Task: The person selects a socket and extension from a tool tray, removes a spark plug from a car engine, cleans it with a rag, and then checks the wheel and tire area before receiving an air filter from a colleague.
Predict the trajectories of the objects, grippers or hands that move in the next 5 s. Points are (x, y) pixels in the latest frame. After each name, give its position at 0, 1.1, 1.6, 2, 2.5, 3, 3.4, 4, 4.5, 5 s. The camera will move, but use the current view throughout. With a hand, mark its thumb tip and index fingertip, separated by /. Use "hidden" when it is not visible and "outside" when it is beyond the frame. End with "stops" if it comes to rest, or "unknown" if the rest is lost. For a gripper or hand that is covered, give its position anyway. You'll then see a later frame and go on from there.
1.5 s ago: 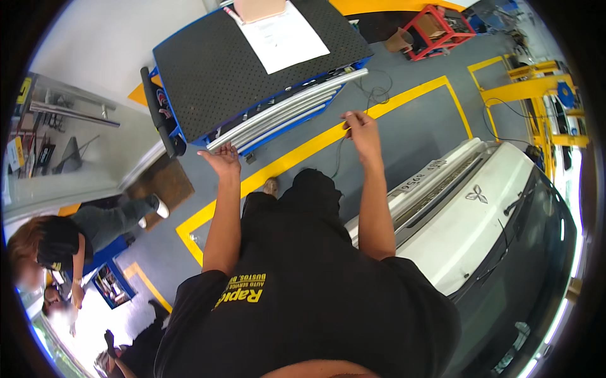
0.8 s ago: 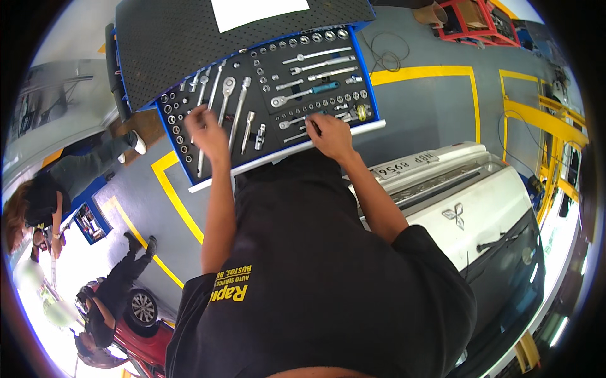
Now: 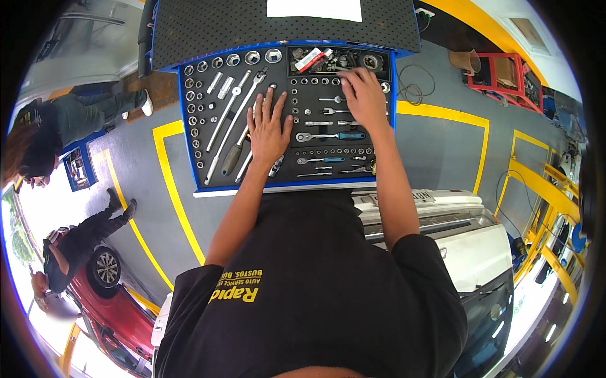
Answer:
blue socket tool drawer: (287, 118) (278, 90) (256, 47) (256, 47) hidden hidden hidden hidden hidden hidden
silver telescopic magnetic pickup tool: (339, 72) (282, 114) (116, 148) (63, 215) (60, 232) (71, 270) (62, 278) (63, 280) (52, 270) (40, 255)
left hand: (290, 117)/(284, 93) (230, 83)/(237, 79) (111, 170)/(130, 167) (87, 225)/(94, 220) (120, 245)/(118, 247) (122, 272)/(122, 273) (89, 274)/(88, 272) (67, 278)/(67, 276) (58, 270)/(58, 268) (47, 258)/(47, 256)
right hand: (341, 83)/(341, 77) (284, 116)/(278, 108) (111, 140)/(119, 129) (45, 218)/(53, 217) (29, 250)/(34, 247) (50, 288)/(53, 287) (52, 290)/(54, 288) (60, 285)/(60, 284) (49, 274)/(50, 272) (43, 258)/(43, 257)

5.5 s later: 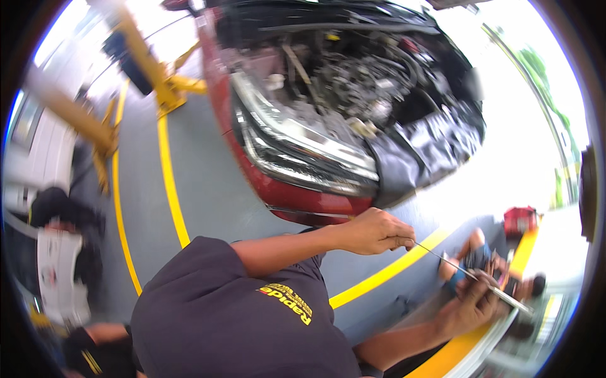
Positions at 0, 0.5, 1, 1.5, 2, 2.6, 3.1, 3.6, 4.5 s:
silver telescopic magnetic pickup tool: (471, 275) (475, 119) (398, 44) (368, 46) (365, 41) (357, 52) (352, 61) (356, 56) (376, 43)
left hand: (408, 245)/(406, 245) (408, 137)/(409, 134) (399, 144)/(395, 138) (389, 142)/(383, 140) (390, 141)/(384, 140) (390, 142)/(385, 141) (390, 142)/(384, 139) (390, 141)/(385, 139) (395, 120)/(390, 120)
right hand: (486, 280)/(476, 276) (502, 109)/(501, 105) (402, 35)/(402, 35) (365, 44)/(367, 44) (363, 41)/(365, 41) (356, 54)/(357, 53) (351, 64)/(353, 63) (353, 57)/(355, 57) (375, 39)/(376, 40)

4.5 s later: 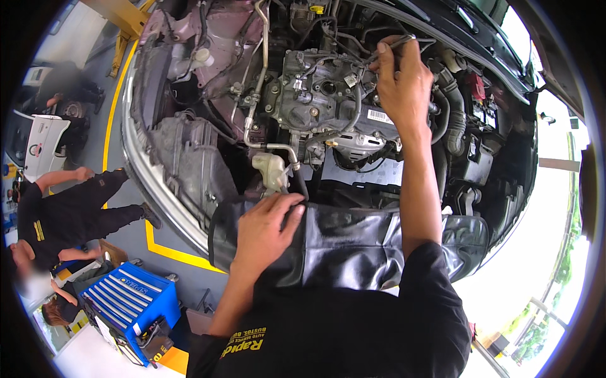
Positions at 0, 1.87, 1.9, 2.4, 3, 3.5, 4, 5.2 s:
silver telescopic magnetic pickup tool: (381, 53) (396, 74) (396, 72) (396, 32) (378, 19) outside hidden (89, 334)
spark plug: hidden hidden hidden hidden (340, 67) (336, 57) (84, 317) (128, 350)
left hand: (301, 208)/(299, 199) (323, 161)/(328, 155) (323, 161)/(329, 154) (324, 149)/(326, 146) (346, 74)/(344, 62) (363, 30)/(362, 31) (67, 346)/(56, 303) (124, 353)/(125, 351)
right hand: (382, 46)/(387, 48) (388, 57)/(392, 52) (391, 55)/(395, 49) (407, 5)/(405, 8) outside unknown

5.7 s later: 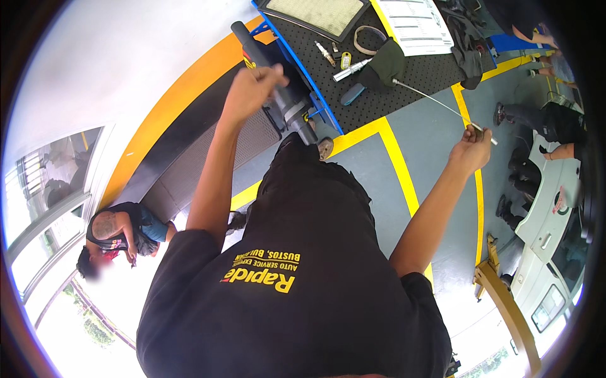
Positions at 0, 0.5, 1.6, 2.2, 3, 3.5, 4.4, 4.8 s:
silver telescopic magnetic pickup tool: (445, 107) (370, 114) (327, 0) (325, 3) (325, 3) hidden hidden hidden
dark green rag: (383, 66) (383, 66) (383, 66) (397, 76) (383, 137) (348, 325) (281, 377) (273, 358)
left hand: (281, 62)/(280, 74) (274, 61)/(326, 70) (289, 60)/(296, 61) (358, 66)/(354, 60) (371, 144)/(385, 131) (366, 295)/(372, 296) (287, 377)/(291, 376) (261, 358)/(265, 359)
right hand: (488, 129)/(482, 125) (442, 106)/(431, 107) (334, 2)/outside (407, 78)/(411, 67) (378, 165)/(405, 130) (314, 316)/(343, 322) (251, 377)/outside outside

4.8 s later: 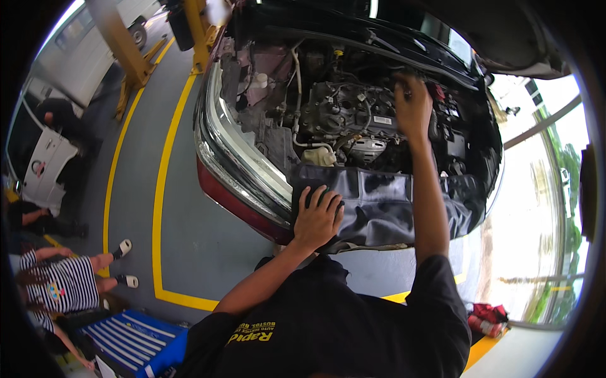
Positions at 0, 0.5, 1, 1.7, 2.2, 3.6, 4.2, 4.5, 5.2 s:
dark green rag: (312, 203) (323, 208) (323, 213) (317, 203) (320, 204) (279, 266) (254, 314) (256, 314) (243, 324)
black ignition coil: (382, 42) hidden hidden (351, 93) (343, 85) hidden hidden hidden hidden
left hand: (342, 209)/(338, 200) (334, 204)/(330, 199) (334, 206)/(330, 202) (327, 204)/(324, 200) (326, 207)/(324, 202) (250, 261)/(265, 239) (227, 292)/(225, 265) (233, 300)/(234, 287) (223, 299)/(226, 292)
right hand: (400, 85)/(398, 76) (353, 32)/(355, 22) (372, 16)/(379, 6) (352, 72)/(363, 76) (336, 85)/(345, 83) (313, 284)/(285, 276) (250, 308)/(232, 307) (255, 314)/(234, 308) (240, 324)/(218, 313)

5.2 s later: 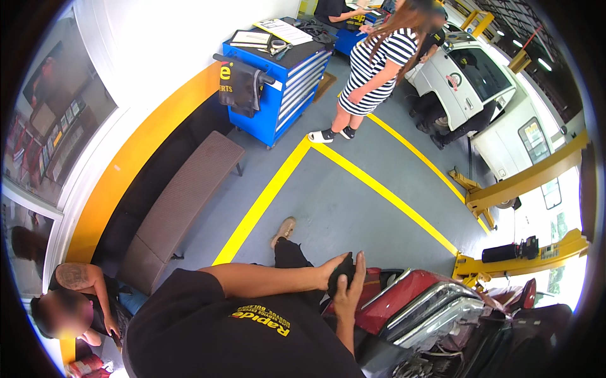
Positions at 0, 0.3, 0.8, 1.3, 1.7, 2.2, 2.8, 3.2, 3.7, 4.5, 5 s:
silver telescopic magnetic pickup tool: hidden hidden (261, 40) (261, 40) (261, 40) (261, 40) (261, 40) (261, 40) (261, 40) (259, 38) (271, 33)
spark plug: hidden hidden hidden (270, 53) (270, 53) hidden hidden hidden (262, 52) (257, 47) (252, 43)
dark green rag: (341, 275) (340, 232) (321, 142) (305, 91) (250, 40) (265, 46) (265, 52) (267, 55) (265, 60) (264, 54) (260, 53)
left hand: (348, 254)/(358, 266) (347, 215)/(359, 228) (302, 139)/(319, 138) (294, 87)/(306, 87) (245, 36)/(245, 41) (269, 52)/(271, 49) (268, 56)/(270, 52) (268, 56)/(269, 52) (258, 50)/(263, 56) (260, 48)/(259, 50) (255, 43)/(255, 48)
right hand: (344, 273)/(358, 256) (360, 210)/(370, 197) (304, 140)/(298, 127) (305, 93)/(304, 82) (281, 70)/(280, 66) (276, 63)/(275, 62) (275, 57)/(273, 57) (274, 53)/(272, 51) (289, 50)/(287, 49) (260, 40)/(263, 35) (272, 35)/(273, 34)

